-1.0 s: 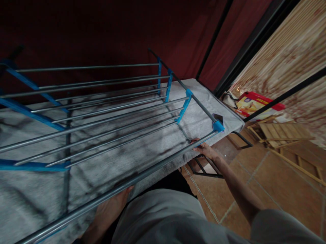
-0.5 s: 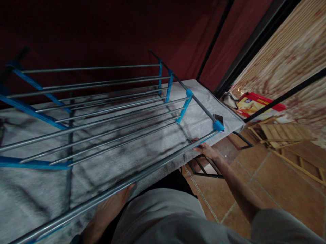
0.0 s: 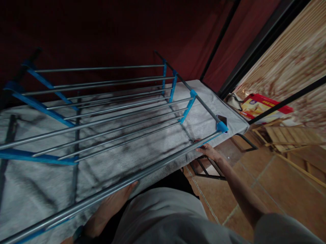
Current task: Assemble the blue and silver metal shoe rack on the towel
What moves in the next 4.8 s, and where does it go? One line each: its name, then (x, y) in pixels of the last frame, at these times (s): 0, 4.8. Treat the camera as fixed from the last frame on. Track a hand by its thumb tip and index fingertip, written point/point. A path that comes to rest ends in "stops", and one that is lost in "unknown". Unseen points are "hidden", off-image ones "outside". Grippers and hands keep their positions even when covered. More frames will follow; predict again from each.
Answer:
silver metal rod: (145, 173) (157, 170)

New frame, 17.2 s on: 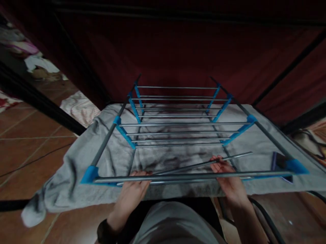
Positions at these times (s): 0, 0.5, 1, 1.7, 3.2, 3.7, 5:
silver metal rod: (186, 168) (192, 162) (192, 163) (191, 169) (182, 192) (178, 191) (196, 196)
left hand: (149, 180)/(153, 175) (156, 169)/(158, 164) (157, 170)/(158, 165) (156, 178)/(158, 174) (143, 200)/(153, 196) (153, 198)/(155, 193) (159, 204)/(159, 200)

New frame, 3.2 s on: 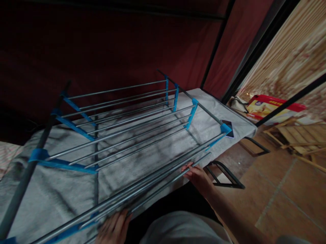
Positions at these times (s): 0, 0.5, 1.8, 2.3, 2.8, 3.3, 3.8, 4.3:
silver metal rod: (158, 191) (156, 192) (172, 188) (173, 184) (169, 183) (160, 188) (152, 188) (156, 181)
left hand: (121, 225)/(131, 213) (133, 214)/(134, 208) (137, 218)/(136, 215) (132, 214)/(135, 209) (124, 213)/(129, 206) (125, 218)/(126, 212) (125, 215)/(125, 208) (128, 209)/(126, 204)
right hand: (190, 167)/(188, 166) (189, 169)/(187, 169) (197, 169)/(196, 167) (198, 163)/(197, 163) (197, 163)/(195, 163) (191, 163)/(191, 163) (190, 161)/(190, 160) (190, 156)/(191, 158)

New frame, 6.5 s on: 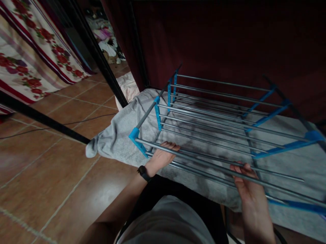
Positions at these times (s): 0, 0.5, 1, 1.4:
silver metal rod: (216, 159) (215, 163) (212, 172) (207, 181)
left hand: (176, 153)/(179, 150) (175, 155)/(179, 152) (176, 166)/(177, 161) (167, 171)/(169, 167)

